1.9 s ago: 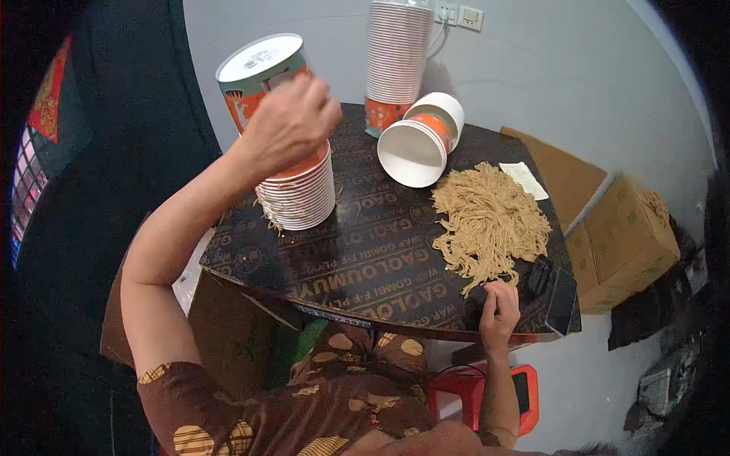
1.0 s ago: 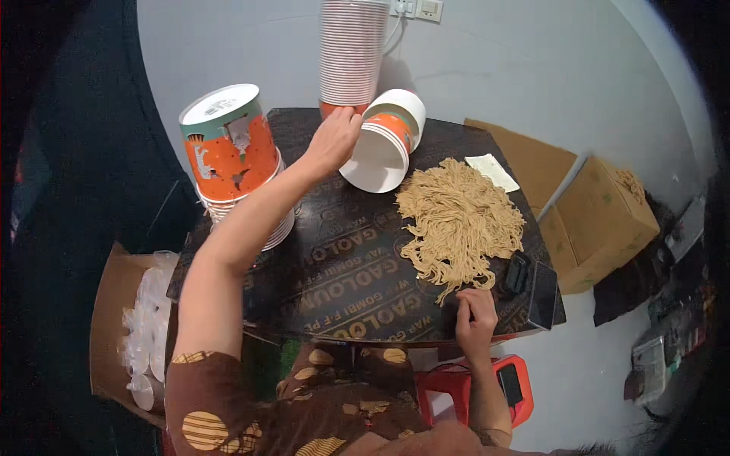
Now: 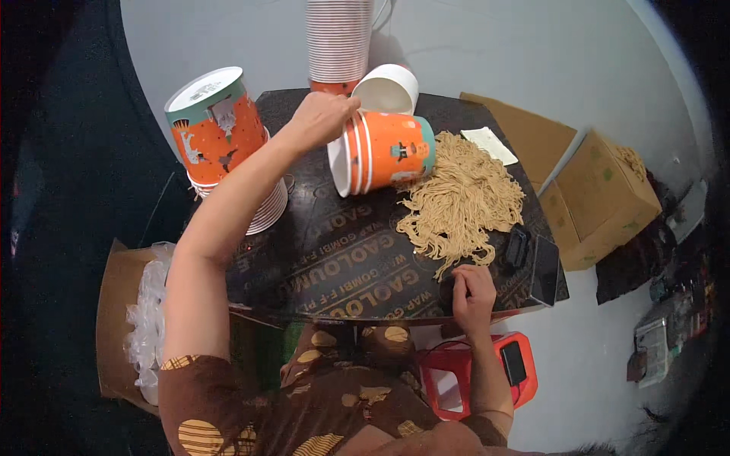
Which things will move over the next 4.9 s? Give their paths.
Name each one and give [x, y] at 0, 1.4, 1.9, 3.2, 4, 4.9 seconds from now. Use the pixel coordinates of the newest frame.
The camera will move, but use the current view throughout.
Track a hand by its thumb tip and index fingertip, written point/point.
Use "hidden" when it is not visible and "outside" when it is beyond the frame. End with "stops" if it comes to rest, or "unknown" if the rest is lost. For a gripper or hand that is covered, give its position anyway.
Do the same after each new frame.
orange printed paper bucket: [365, 153] [346, 204] [340, 233] [340, 236] [318, 247] [318, 242]
short stack of nested orange paper buckets: [394, 152] [361, 145] stops
piece of tan twine: hidden hidden [442, 267] [411, 321] [413, 290] [411, 287]
left hand: [347, 118]/[348, 111] [284, 171]/[297, 169] [286, 210]/[295, 209] [286, 268]/[304, 242] [298, 235]/[306, 224] [332, 250]/[344, 247]
right hand: [461, 275]/[459, 273] [468, 266]/[467, 262] [452, 266]/[450, 260] [375, 363]/[377, 366] [371, 289]/[380, 290] [360, 289]/[370, 290]

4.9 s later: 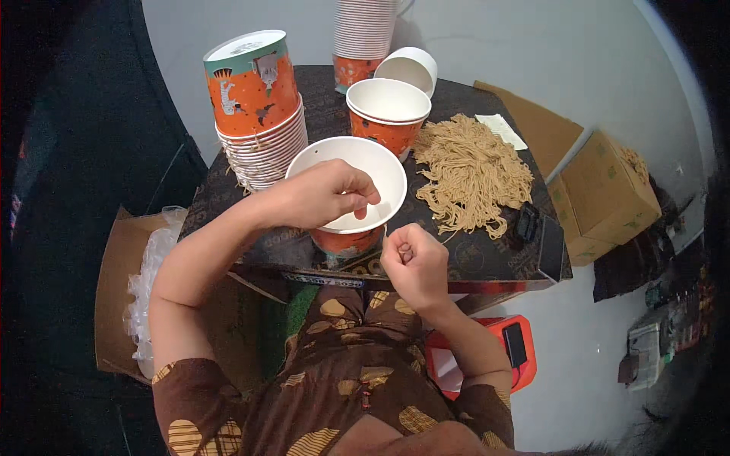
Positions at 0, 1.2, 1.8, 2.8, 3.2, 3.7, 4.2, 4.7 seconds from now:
orange printed paper bucket: [348, 196] [346, 195] [346, 195] [345, 191] [343, 189] [339, 195] [355, 187] [338, 179]
piece of tan twine: [433, 246] [432, 268] [434, 247] [429, 239] [428, 238] [428, 245] [427, 229] [398, 211]
left hand: [362, 204]/[372, 204] [370, 267]/[356, 283] [323, 251]/[322, 241] [352, 199]/[372, 185] [369, 222]/[370, 221] [366, 215]/[357, 219] [384, 217]/[379, 221] [390, 199]/[385, 200]
right hand: [384, 247]/[394, 248] [377, 281]/[385, 279] [392, 239]/[396, 243] [383, 229]/[388, 229] [379, 228]/[385, 228] [389, 264]/[390, 256] [382, 262]/[382, 256] [405, 220]/[405, 214]

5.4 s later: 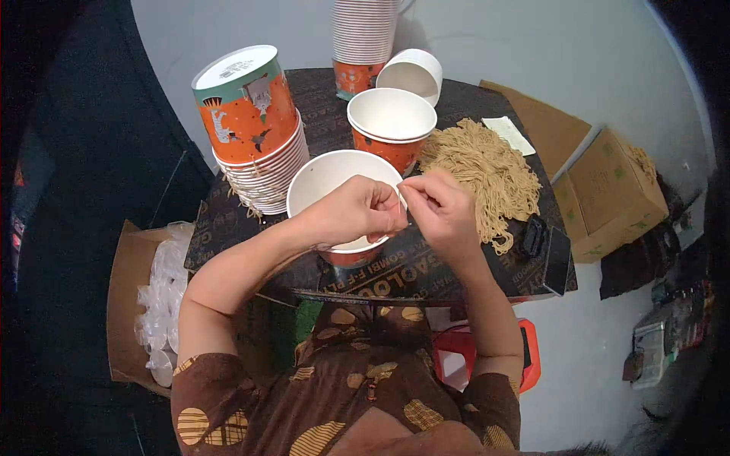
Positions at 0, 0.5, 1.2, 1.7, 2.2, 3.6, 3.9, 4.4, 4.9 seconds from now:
piece of tan twine: [401, 196] [405, 216] [408, 207] [397, 210] [399, 209] [393, 236] [393, 232] [394, 230] [389, 236]
left hand: [400, 221]/[393, 226] [398, 215]/[394, 220] [391, 234]/[387, 228] [379, 228]/[388, 220] [385, 224]/[381, 217] [379, 240]/[378, 235] [382, 235]/[378, 232] [386, 230]/[381, 231] [384, 226]/[383, 223]
right hand: [409, 192]/[407, 187] [403, 226]/[409, 218] [411, 222]/[406, 209] [400, 224]/[395, 212] [397, 228]/[398, 222] [394, 233]/[400, 233] [392, 234]/[400, 231] [394, 238]/[397, 228] [393, 238]/[391, 236]

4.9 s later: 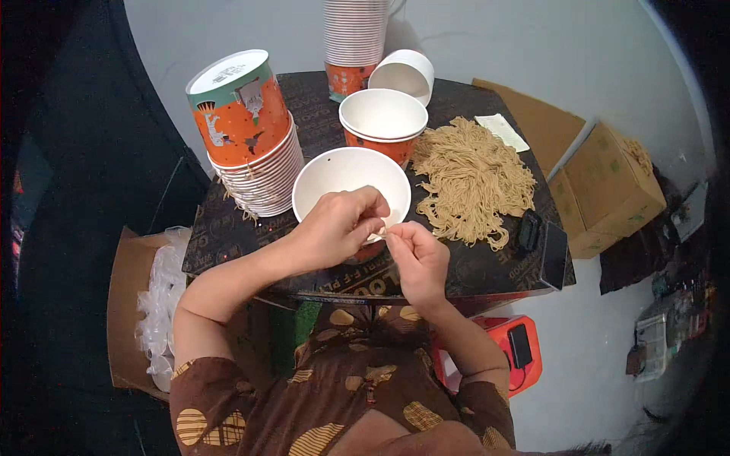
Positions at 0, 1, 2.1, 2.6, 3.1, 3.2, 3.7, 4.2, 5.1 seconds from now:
orange printed paper bucket: [352, 203] [353, 203] [353, 203] [353, 202] [353, 202] [351, 206] [348, 213] [367, 217] [364, 218]
piece of tan twine: [382, 235] [382, 236] [387, 246] [384, 261] [402, 267] [417, 275] [421, 271] [428, 239] [414, 215]
left hand: [376, 224]/[376, 221] [371, 232]/[368, 229] [368, 232]/[364, 230] [356, 222]/[353, 223] [282, 212]/[302, 202] [286, 220]/[297, 212] [388, 226]/[400, 196] [312, 244]/[325, 226] [381, 286]/[368, 269]
right hand: [386, 237]/[385, 234] [384, 241]/[384, 237] [389, 256]/[390, 248] [395, 274]/[394, 268] [431, 297]/[429, 292] [447, 307]/[444, 303] [456, 345]/[455, 340] [468, 308]/[435, 299] [412, 280]/[403, 255]

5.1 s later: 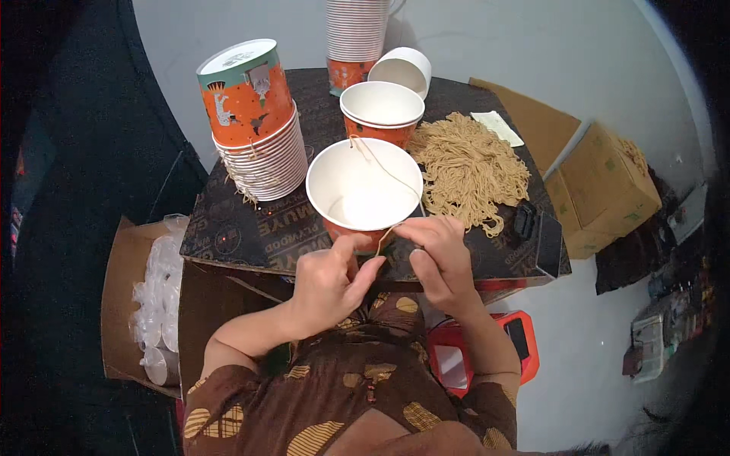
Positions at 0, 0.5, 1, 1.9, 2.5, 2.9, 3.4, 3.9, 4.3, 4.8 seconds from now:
orange printed paper bucket: [364, 195] [364, 195] [364, 195] [362, 197] [361, 196] [361, 196] [366, 198] [359, 204] stops
piece of tan twine: [412, 192] [414, 206] [413, 204] [410, 195] [409, 195] [409, 194] [405, 198] [395, 190] [394, 198] [400, 203]
left hand: [379, 263]/[367, 244] [390, 272]/[385, 267] [383, 274]/[373, 269] [353, 239]/[349, 233] [370, 222]/[385, 209] [376, 224]/[373, 224] [388, 223]/[379, 226] [393, 235]/[395, 236] [391, 229]/[394, 227] [393, 230]/[397, 226]
right hand: [410, 255]/[401, 229] [424, 249]/[427, 238] [397, 278]/[397, 268] [394, 249]/[399, 253] [390, 242]/[395, 244] [390, 241]/[396, 239] [410, 241]/[410, 234] [417, 212]/[413, 201] [419, 192]/[418, 175] [414, 223]/[414, 211]

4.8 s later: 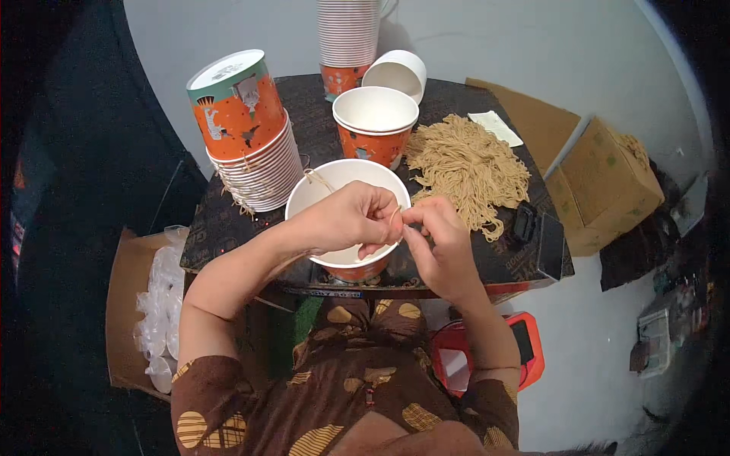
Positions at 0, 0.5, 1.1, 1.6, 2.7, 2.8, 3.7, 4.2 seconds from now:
orange printed paper bucket: [348, 219] [348, 216] [344, 216] [340, 210] [361, 191] [361, 191] [361, 198] [362, 198]
piece of tan twine: [394, 212] [391, 208] [391, 215] [339, 194] [365, 192] stops
left hand: [388, 240]/[391, 236] [392, 230]/[386, 229] [387, 243]/[385, 232] [379, 237]/[379, 227] [367, 226]/[359, 221] stops
right hand: [409, 232]/[408, 219] [400, 247]/[400, 238] [408, 233]/[406, 223] [397, 229]/[393, 218] [381, 228]/[380, 220] stops

